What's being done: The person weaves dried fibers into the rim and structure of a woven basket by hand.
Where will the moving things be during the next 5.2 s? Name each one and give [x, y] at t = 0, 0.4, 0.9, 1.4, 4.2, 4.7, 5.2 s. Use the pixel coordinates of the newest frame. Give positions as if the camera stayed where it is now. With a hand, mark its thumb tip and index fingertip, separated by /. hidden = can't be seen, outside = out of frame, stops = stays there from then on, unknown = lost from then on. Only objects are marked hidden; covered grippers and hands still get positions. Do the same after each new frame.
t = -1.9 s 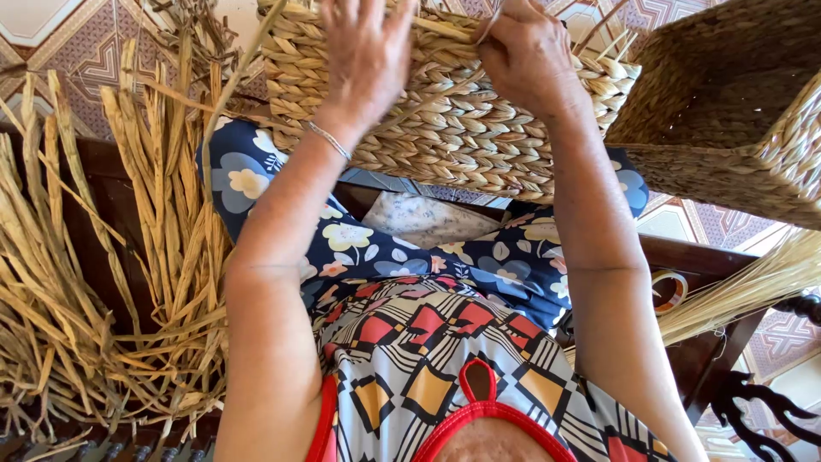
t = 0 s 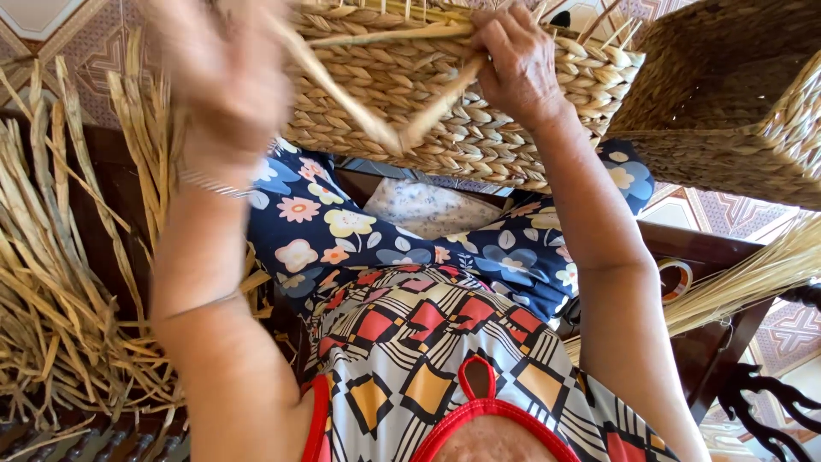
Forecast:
unfinished woven basket with protruding stakes: [443, 96] [444, 93] [453, 91] [451, 84] [441, 67] [442, 73] [444, 78]
dried fiber weaving strands: [385, 128] [444, 109] [449, 114] [444, 82] [373, 36] [368, 36] [369, 41]
left hand: [299, 6]/outside [456, 58]/[467, 36] [448, 73]/[458, 59] [454, 16]/[464, 12] unknown
right hand: [484, 44]/[482, 41] [483, 56]/[488, 58] [477, 56]/[472, 23] [459, 61]/[467, 30] [474, 32]/[468, 6] [477, 31]/[473, 3] [473, 37]/[470, 9]

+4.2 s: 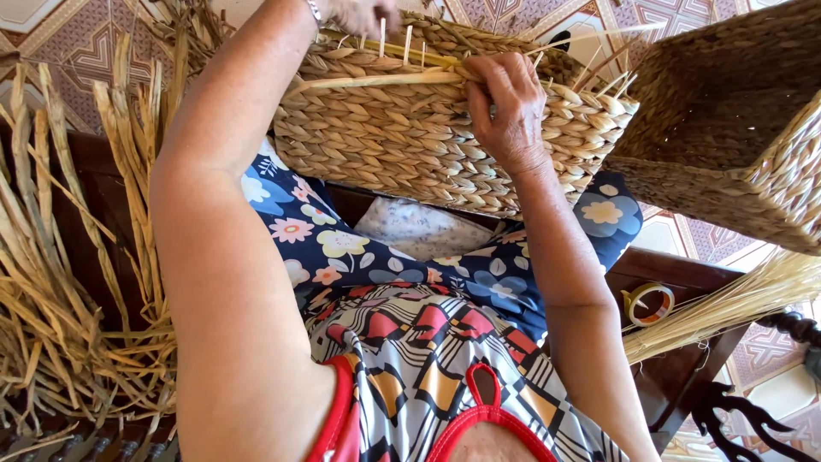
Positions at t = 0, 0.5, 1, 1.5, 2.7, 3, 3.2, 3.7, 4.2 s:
unfinished woven basket with protruding stakes: [443, 118] [442, 118] [443, 120] [444, 125] [480, 130] [489, 131] [494, 136] [477, 120] [486, 121]
dried fiber weaving strands: [378, 81] [373, 81] [373, 84] [399, 77] [429, 118] [410, 97] [436, 99] stops
right hand: [474, 83]/[471, 61] [478, 83]/[476, 60] [473, 88]/[472, 64] [473, 91]/[474, 59] [669, 136]/[685, 127] [634, 135]/[618, 124] [640, 133]/[622, 122] [634, 84]/[620, 97] [636, 76]/[660, 73]

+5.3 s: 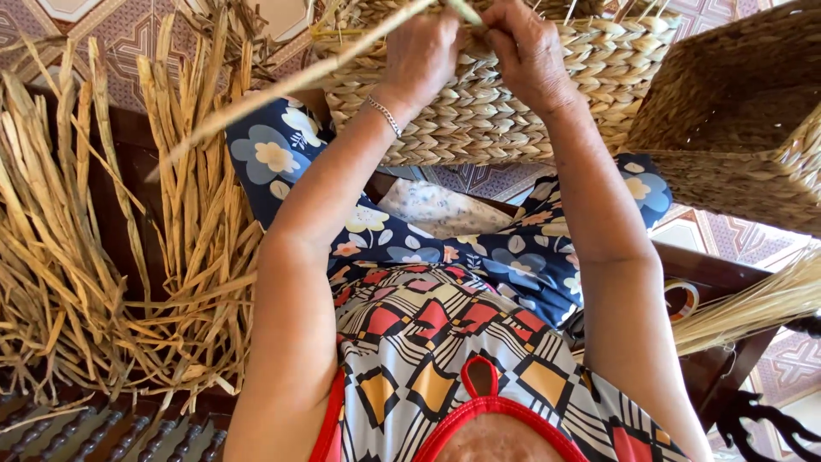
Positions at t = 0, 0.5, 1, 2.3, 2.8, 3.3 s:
unfinished woven basket with protruding stakes: [490, 80] [492, 80] [490, 78] [480, 80] [484, 85] [473, 80]
dried fiber weaving strands: [314, 71] [307, 117] [300, 89] [404, 72] [364, 94] [301, 99]
left hand: [455, 26]/outside [418, 44]/[427, 28] [402, 93]/[408, 70] [388, 48]/[392, 30] [414, 141]/[392, 85] [418, 75]/[420, 52]
right hand: [496, 31]/[490, 22] [478, 37]/[469, 38] [473, 25]/outside [462, 41]/[449, 39] [440, 24]/[439, 22] [446, 27]/[441, 19]

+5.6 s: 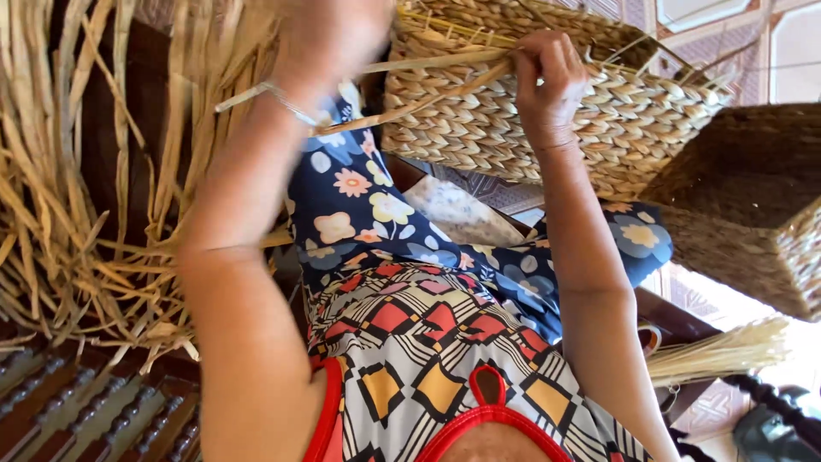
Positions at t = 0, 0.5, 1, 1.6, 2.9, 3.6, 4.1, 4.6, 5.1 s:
dried fiber weaving strands: [391, 83] [365, 50] [358, 57] [349, 68] [322, 97] [347, 8] [357, 42] [334, 44] [280, 73]
right hand: [523, 47]/[524, 49] [516, 63]/[521, 65] [514, 23]/[525, 6] [518, 39]/[516, 33] [497, 27]/[505, 29] [486, 43]/[484, 37] [496, 36]/[495, 30] [478, 40]/[473, 38] [477, 23]/[484, 31]

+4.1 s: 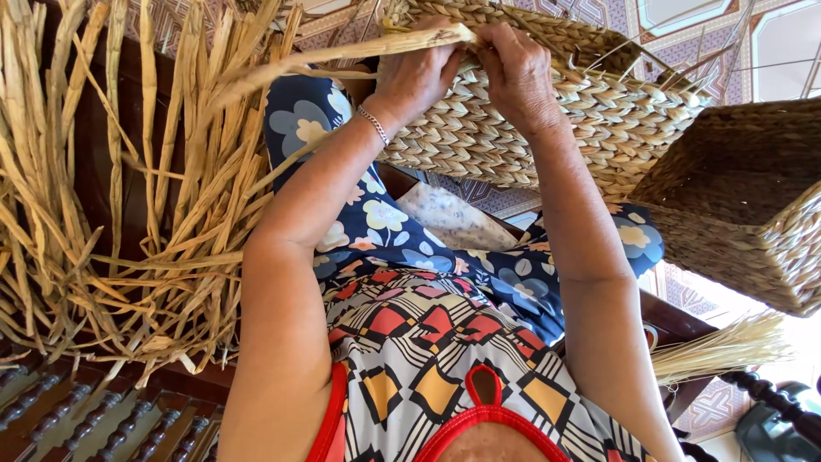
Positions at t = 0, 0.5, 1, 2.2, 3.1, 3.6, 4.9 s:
dried fiber weaving strands: [346, 51] [323, 53] [270, 81] [303, 68] [283, 74] [313, 37] [323, 65]
left hand: [455, 55]/[452, 39] [430, 58]/[432, 38] [401, 61]/[395, 60] [438, 54]/[445, 46] [406, 29]/[418, 7] [424, 53]/[420, 48] [416, 33]/[419, 29]
right hand: [483, 45]/[482, 39] [466, 49]/[460, 47] [465, 33]/[471, 40] [468, 44]/[469, 41] [453, 46]/[457, 45] [455, 43]/[459, 44] [452, 37]/[450, 31]

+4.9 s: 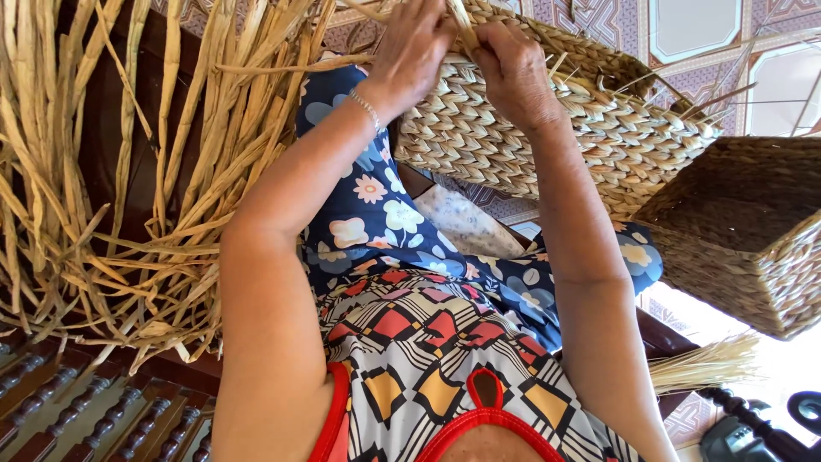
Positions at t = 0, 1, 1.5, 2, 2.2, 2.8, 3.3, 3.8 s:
dried fiber weaving strands: [346, 58] [319, 54] [342, 47] [401, 48] [357, 61] [352, 63] [335, 52] [347, 49]
left hand: [443, 38]/[446, 35] [429, 38]/[415, 23] [405, 87]/[398, 67] [411, 9]/[418, 2] [431, 53]/[435, 51] [435, 73]/[447, 61] [430, 75]/[448, 61] [429, 69]/[448, 49]
right hand: [480, 46]/[477, 40] [470, 32]/[480, 23] [469, 41]/[459, 41] [454, 63]/[464, 62] [473, 75]/[465, 56] [465, 77]/[459, 38] [472, 75]/[459, 40] [466, 79]/[466, 41]

